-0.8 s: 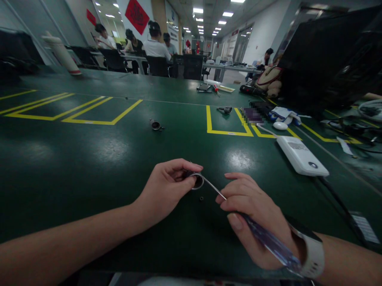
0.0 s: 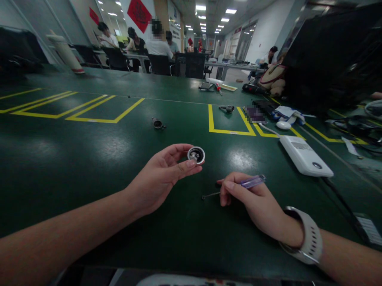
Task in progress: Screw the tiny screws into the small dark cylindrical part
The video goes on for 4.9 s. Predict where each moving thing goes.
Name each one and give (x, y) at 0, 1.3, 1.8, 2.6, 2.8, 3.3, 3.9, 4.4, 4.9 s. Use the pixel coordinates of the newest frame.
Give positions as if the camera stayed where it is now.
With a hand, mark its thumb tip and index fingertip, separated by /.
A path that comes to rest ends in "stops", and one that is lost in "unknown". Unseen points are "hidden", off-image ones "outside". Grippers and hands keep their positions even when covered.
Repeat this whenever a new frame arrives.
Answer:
small dark cylindrical part with silver rim: (196, 156) (208, 180) (206, 182) (205, 181) (204, 180) (201, 177) (190, 148) (194, 125) (187, 129)
purple-handled screwdriver: (239, 186) (252, 216) (248, 223) (252, 230) (245, 227) (236, 225) (244, 201) (236, 138) (216, 136)
left hand: (198, 162)/(196, 150) (212, 182)/(212, 169) (208, 180)/(213, 172) (205, 180)/(212, 171) (203, 179)/(211, 171) (203, 177)/(209, 167) (194, 155)/(199, 143) (200, 130)/(201, 121) (196, 137)/(191, 130)
right hand: (226, 183)/(224, 198) (229, 204)/(221, 208) (227, 211)/(218, 212) (228, 214)/(221, 215) (223, 211)/(216, 212) (217, 209)/(210, 207) (229, 195)/(215, 192) (220, 135)/(214, 135) (207, 132)/(199, 134)

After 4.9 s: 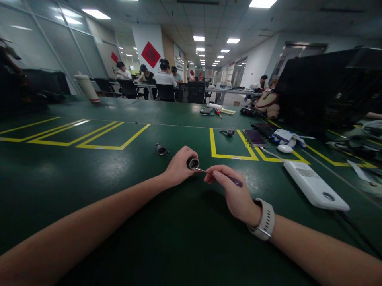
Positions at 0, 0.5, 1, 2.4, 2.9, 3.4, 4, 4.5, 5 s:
small dark cylindrical part with silver rim: (193, 163) (194, 170) (194, 173) stops
purple-handled screwdriver: (222, 176) (219, 183) (218, 180) (217, 182) (220, 182) (221, 184) (222, 183) (224, 183) (219, 186)
left hand: (202, 171)/(197, 163) (201, 174)/(196, 174) (199, 175)/(197, 176) stops
right hand: (213, 172)/(206, 173) (208, 183)/(204, 182) (212, 176)/(208, 177) (213, 178)/(211, 181) (212, 180)/(208, 181) (217, 180)/(215, 185) (216, 179)/(214, 184) (220, 178)/(218, 185) (211, 183)/(205, 186)

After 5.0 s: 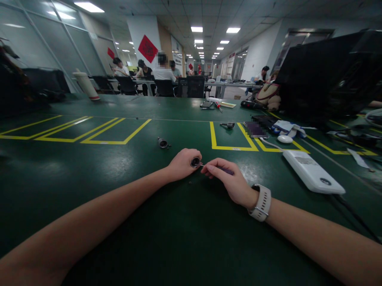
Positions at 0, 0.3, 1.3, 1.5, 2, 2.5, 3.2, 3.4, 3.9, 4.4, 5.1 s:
right hand: (209, 167)/(204, 170) (208, 168)/(205, 172) (213, 160)/(210, 166) (214, 161)/(211, 165) (214, 161)/(212, 166) (211, 165)/(205, 170) (212, 159)/(207, 164) (207, 168)/(201, 170) (212, 159)/(207, 163) stops

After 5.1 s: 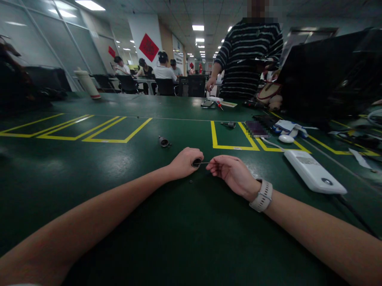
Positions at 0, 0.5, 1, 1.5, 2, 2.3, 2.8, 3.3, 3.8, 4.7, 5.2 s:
small dark cylindrical part with silver rim: (196, 162) (197, 162) (196, 161) (197, 161) (196, 162) (196, 161) (193, 149) (183, 139) (184, 162) (202, 187) (202, 195)
purple-handled screwdriver: (216, 163) (220, 163) (222, 164) (224, 164) (226, 163) (227, 161) (219, 161) (198, 214) (238, 196) (243, 238) (237, 244)
tiny dark screw: hidden hidden hidden hidden hidden (208, 175) (208, 175) (208, 175) (208, 175) (209, 198) hidden
left hand: (200, 163)/(199, 166) (198, 164)/(199, 165) (200, 163)/(199, 164) (202, 165)/(200, 165) (206, 169)/(200, 165) (206, 169)/(200, 165) (199, 153)/(196, 149) (195, 142)/(190, 137) (189, 167)/(190, 157) (205, 194)/(207, 178) (207, 199)/(209, 187)
right hand: (214, 158)/(211, 162) (218, 160)/(216, 165) (220, 160)/(220, 167) (220, 158)/(220, 165) (216, 158)/(217, 166) (219, 156)/(219, 164) (211, 162)/(210, 157) (194, 221)/(181, 219) (230, 185)/(228, 204) (223, 225)/(222, 234) (214, 226)/(215, 235)

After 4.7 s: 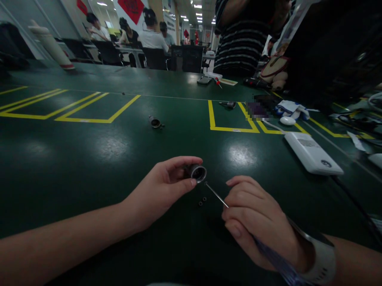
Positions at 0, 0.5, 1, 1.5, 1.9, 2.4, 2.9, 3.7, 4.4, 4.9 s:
small dark cylindrical part with silver rim: (198, 173) (199, 182) (196, 181) (188, 161) (190, 160) (196, 172) (195, 171) (198, 172) (196, 167) (201, 173)
purple-handled screwdriver: (251, 234) (242, 240) (243, 238) (245, 187) (245, 216) (248, 226) (257, 191) (256, 175) (248, 197) (244, 218)
tiny dark screw: (204, 199) (204, 199) (204, 199) (204, 199) (203, 197) (203, 176) (209, 179) (218, 182) (213, 179) hidden
left hand: (202, 182)/(204, 162) (204, 187)/(207, 172) (201, 181)/(205, 171) (196, 168)/(191, 149) (197, 171)/(194, 151) (201, 182)/(202, 161) (199, 182)/(202, 160) (201, 183)/(204, 162) (203, 177)/(202, 158) (206, 180)/(206, 164)
right hand: (225, 219)/(224, 227) (213, 220)/(215, 227) (214, 218)/(212, 228) (230, 188)/(225, 197) (227, 209)/(222, 218) (233, 215)/(221, 214) (239, 186)/(234, 197) (243, 175)/(240, 182) (236, 192)/(231, 198) (229, 208)/(215, 208)

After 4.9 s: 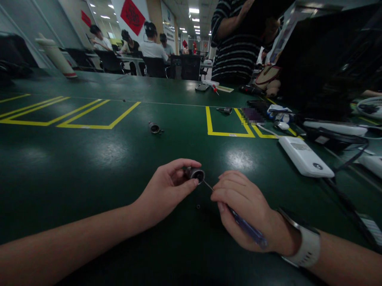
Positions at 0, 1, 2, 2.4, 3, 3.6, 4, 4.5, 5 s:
small dark cylindrical part with silver rim: (197, 176) (188, 168) (191, 171) (189, 169) (192, 172) (189, 171) (196, 180) stops
purple-handled screwdriver: (236, 216) (234, 195) (236, 225) (228, 193) (234, 182) (229, 227) (234, 231) (232, 235) (229, 238)
tiny dark screw: (198, 207) (198, 207) (195, 185) (194, 186) (207, 198) (199, 184) hidden hidden hidden
left hand: (201, 182)/(202, 167) (195, 173)/(192, 159) (196, 176)/(195, 161) (196, 174)/(195, 160) (197, 176)/(198, 162) (196, 176)/(196, 162) (200, 184)/(204, 169) (200, 181)/(206, 172) (199, 180)/(206, 168)
right hand: (223, 208)/(210, 207) (221, 197)/(219, 207) (222, 216)/(211, 217) (215, 190)/(208, 198) (225, 185)/(219, 192) (218, 218)/(208, 217) (220, 214)/(205, 214) (217, 216)/(205, 216) (214, 220)/(204, 220)

